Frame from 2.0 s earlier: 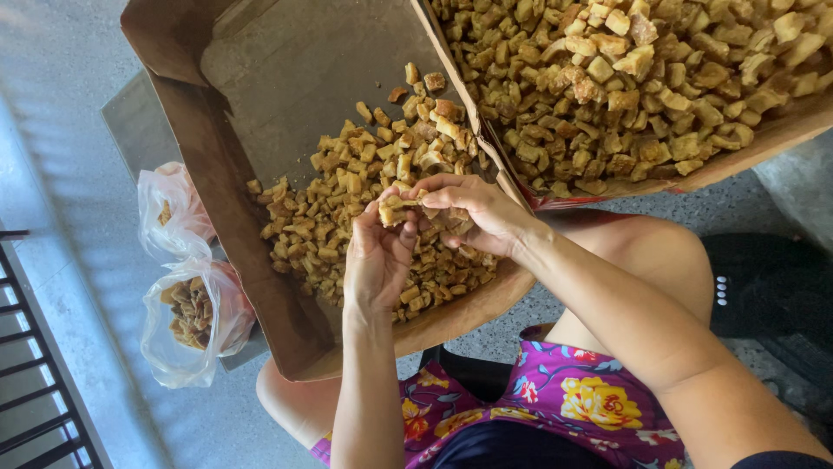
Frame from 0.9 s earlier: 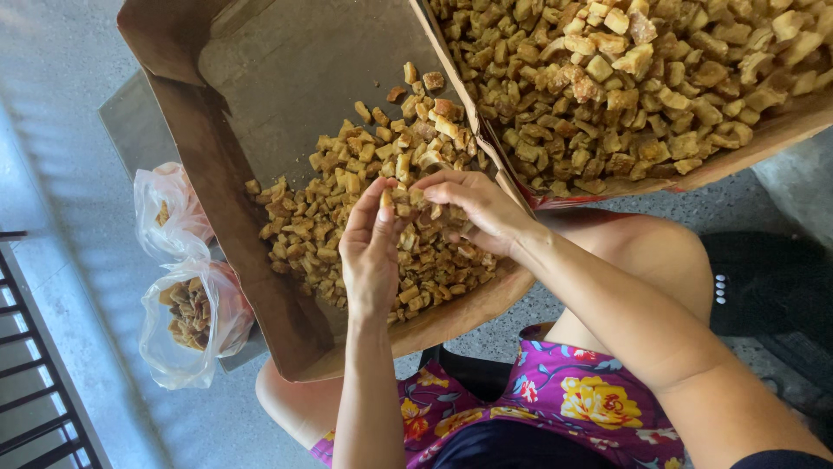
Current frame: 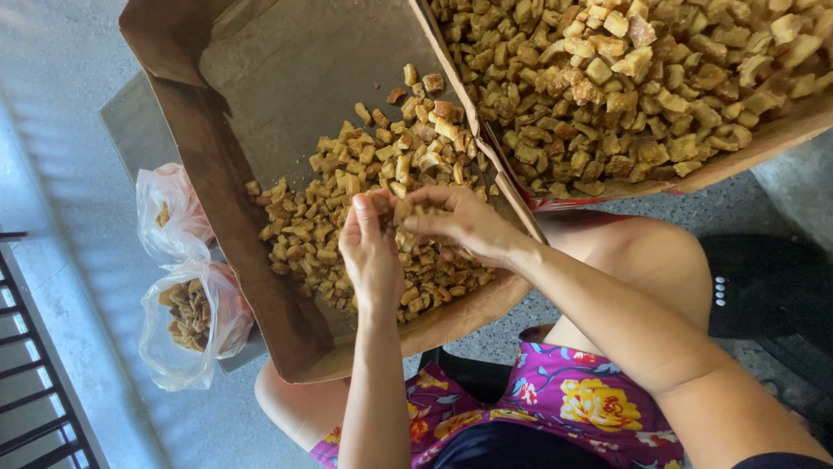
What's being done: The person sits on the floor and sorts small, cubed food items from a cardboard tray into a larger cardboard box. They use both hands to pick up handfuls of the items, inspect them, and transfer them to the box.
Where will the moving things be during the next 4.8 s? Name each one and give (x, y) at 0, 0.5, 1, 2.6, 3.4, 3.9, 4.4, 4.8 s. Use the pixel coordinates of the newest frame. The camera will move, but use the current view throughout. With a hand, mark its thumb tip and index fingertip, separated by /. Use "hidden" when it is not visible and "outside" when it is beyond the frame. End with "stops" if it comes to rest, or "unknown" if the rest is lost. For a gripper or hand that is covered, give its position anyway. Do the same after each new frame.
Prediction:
handful of fried golden cubes: (427, 221) (452, 191) hidden hidden hidden hidden hidden hidden
left hand: (359, 200)/(384, 192) (437, 215)/(407, 170) (378, 228)/(362, 204) (412, 230)/(386, 190) (406, 170)/(398, 136) (412, 203)/(392, 169) (361, 189)/(385, 194) (354, 178)/(394, 162)
right hand: (413, 214)/(402, 208) (458, 148)/(431, 158) outside (438, 35)/outside (452, 118)/(447, 97) (429, 132)/(424, 120) (428, 154)/(398, 173) (437, 150)/(390, 176)

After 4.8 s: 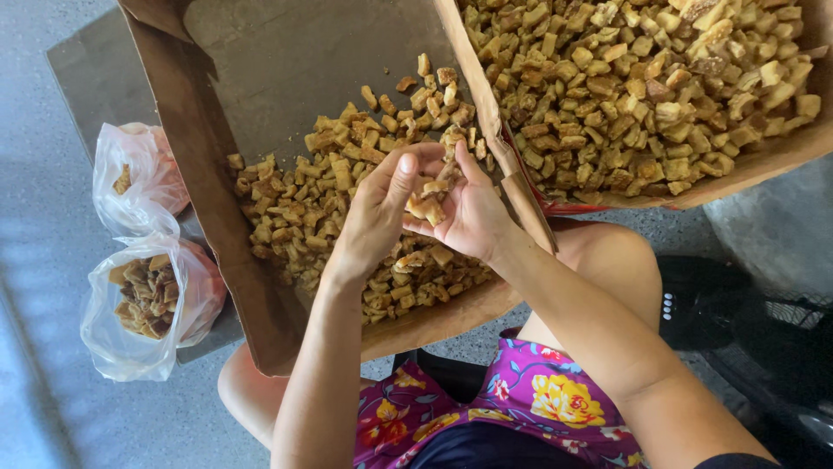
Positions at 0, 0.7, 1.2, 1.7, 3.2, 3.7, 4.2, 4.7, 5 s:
handful of fried golden cubes: (428, 199) (426, 198) (428, 192) (429, 185) (448, 187) (423, 216) (413, 211) (433, 210) (457, 182)
left hand: (406, 158)/(435, 149) (393, 193)/(403, 174) (137, 313)/(124, 303) (262, 245)/(253, 231) (364, 237)/(363, 220) (387, 217)/(393, 208) (394, 219)/(399, 206) (422, 216)/(415, 182) (409, 261)/(410, 228)
right hand: (464, 145)/(414, 164) (450, 151)/(409, 174) (430, 164)/(409, 169) (456, 144)/(415, 164) (445, 160)/(436, 167) (401, 220)/(395, 206) (415, 197)/(403, 195) (440, 165)/(412, 176) (457, 152)/(440, 151)

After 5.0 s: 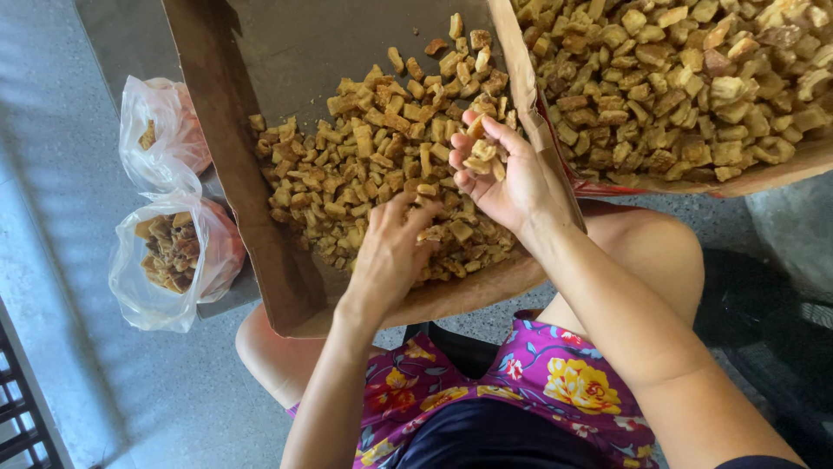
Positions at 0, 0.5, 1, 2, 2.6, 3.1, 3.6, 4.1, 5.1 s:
handful of fried golden cubes: (484, 152) (458, 187) (455, 197) (455, 202) (452, 209) (462, 183) (489, 146) (466, 163) (456, 168)
left hand: (428, 234)/(432, 199) (413, 200)/(408, 178) (405, 191)/(418, 178) (436, 177)/(428, 175) (431, 188)/(420, 174) (467, 190)/(466, 158) (438, 213)/(435, 182) (388, 173)/(383, 158) (421, 151)/(423, 137)
right hand: (487, 120)/(469, 118) (456, 147)/(437, 158) (447, 155)/(432, 172) (449, 159)/(428, 169) (441, 171)/(426, 185) (479, 136)/(454, 143) (542, 99)/(493, 107) (497, 121)/(461, 116) (489, 125)/(449, 124)

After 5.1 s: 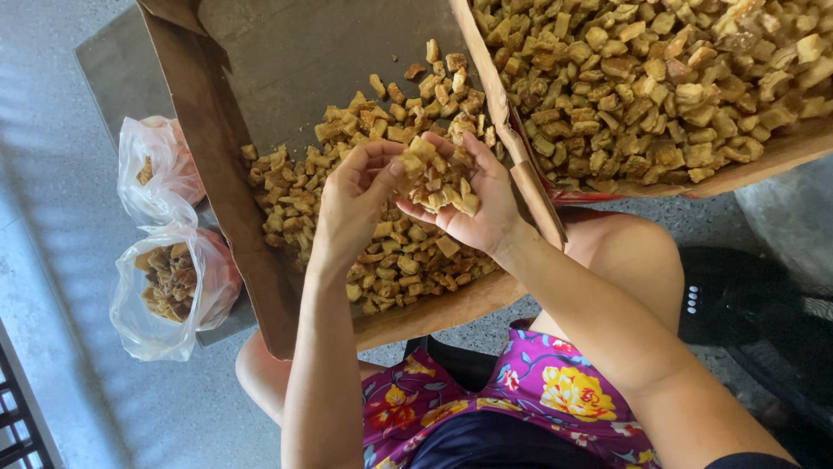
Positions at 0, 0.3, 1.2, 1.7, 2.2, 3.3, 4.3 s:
handful of fried golden cubes: (439, 177) (443, 178) (439, 186) (468, 159) hidden hidden hidden
left hand: (401, 163)/(404, 149) (428, 185)/(421, 152) (376, 150)/(400, 163) (372, 211)/(369, 184) (381, 275)/(339, 229) (390, 193)/(390, 187) (343, 187)/(364, 186)
right hand: (468, 134)/(428, 135) (460, 141)/(427, 135) (444, 157)/(420, 159) (478, 125)/(457, 127) outside (416, 181)/(397, 186) (428, 170)/(414, 184)

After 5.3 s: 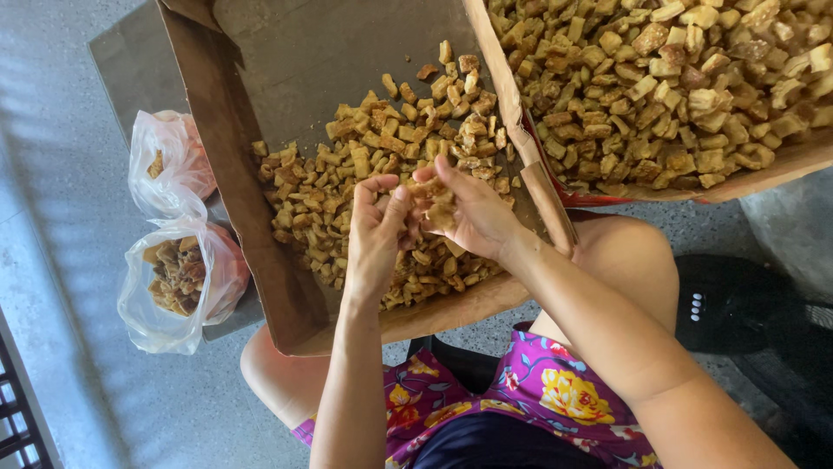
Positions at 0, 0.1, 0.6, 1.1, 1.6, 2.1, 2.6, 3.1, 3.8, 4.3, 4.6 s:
handful of fried golden cubes: (436, 205) (433, 202) (448, 202) (480, 165) (431, 208) (433, 207) (465, 175) (675, 46) hidden hidden hidden
handful of fried golden cubes: hidden hidden hidden hidden hidden hidden hidden hidden hidden (450, 187) (464, 174)
left hand: (401, 191)/(399, 183) (403, 191)/(401, 181) (418, 188)/(443, 175) (416, 242)/(415, 215) (411, 224)/(406, 182) (402, 187)/(409, 158) (316, 208)/(303, 180) (331, 209)/(291, 174) (406, 197)/(406, 177) (381, 188)/(383, 176) (410, 217)/(409, 210)
right hand: (445, 160)/(419, 181) (455, 151)/(416, 174) (474, 146)/(424, 169) (502, 124)/(468, 139) (453, 165)/(413, 183) (457, 161)/(415, 178) (485, 135)/(460, 138) (706, 31)/outside (453, 156)/(420, 168) (461, 146)/(438, 156) (478, 132)/(460, 140)

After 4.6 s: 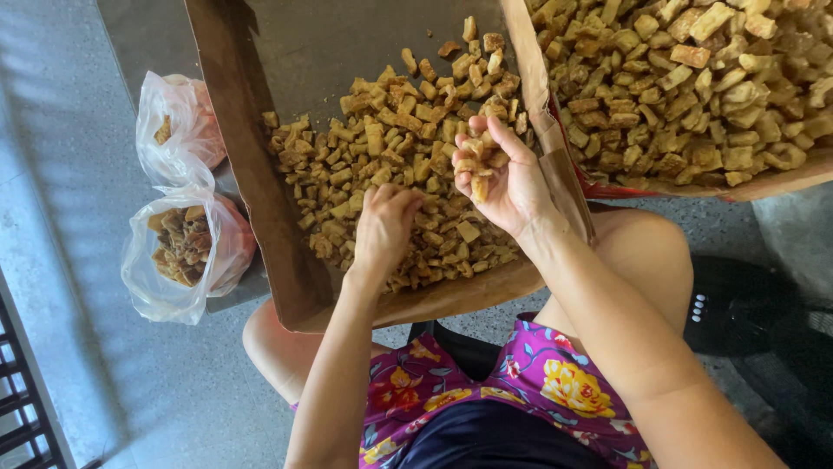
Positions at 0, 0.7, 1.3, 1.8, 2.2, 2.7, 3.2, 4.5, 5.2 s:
handful of fried golden cubes: (480, 160) (498, 151) (488, 155) (488, 154) (493, 149) (497, 150) (503, 150) (467, 174) (472, 172)
left hand: (419, 202)/(418, 195) (342, 243)/(343, 238) (409, 250)/(410, 244) (429, 276)/(419, 269) (431, 278)/(423, 272) (175, 247)/(153, 240) (313, 148)/(296, 116) (462, 181)/(443, 159) (439, 178)/(433, 174)
right hand: (498, 116)/(478, 124) (517, 107)/(486, 124) (517, 106)/(483, 120) (516, 105)/(482, 124) (521, 104)/(484, 120) (526, 106)/(487, 117) (532, 99)/(492, 119) (478, 135)/(471, 149) (489, 124)/(468, 142)

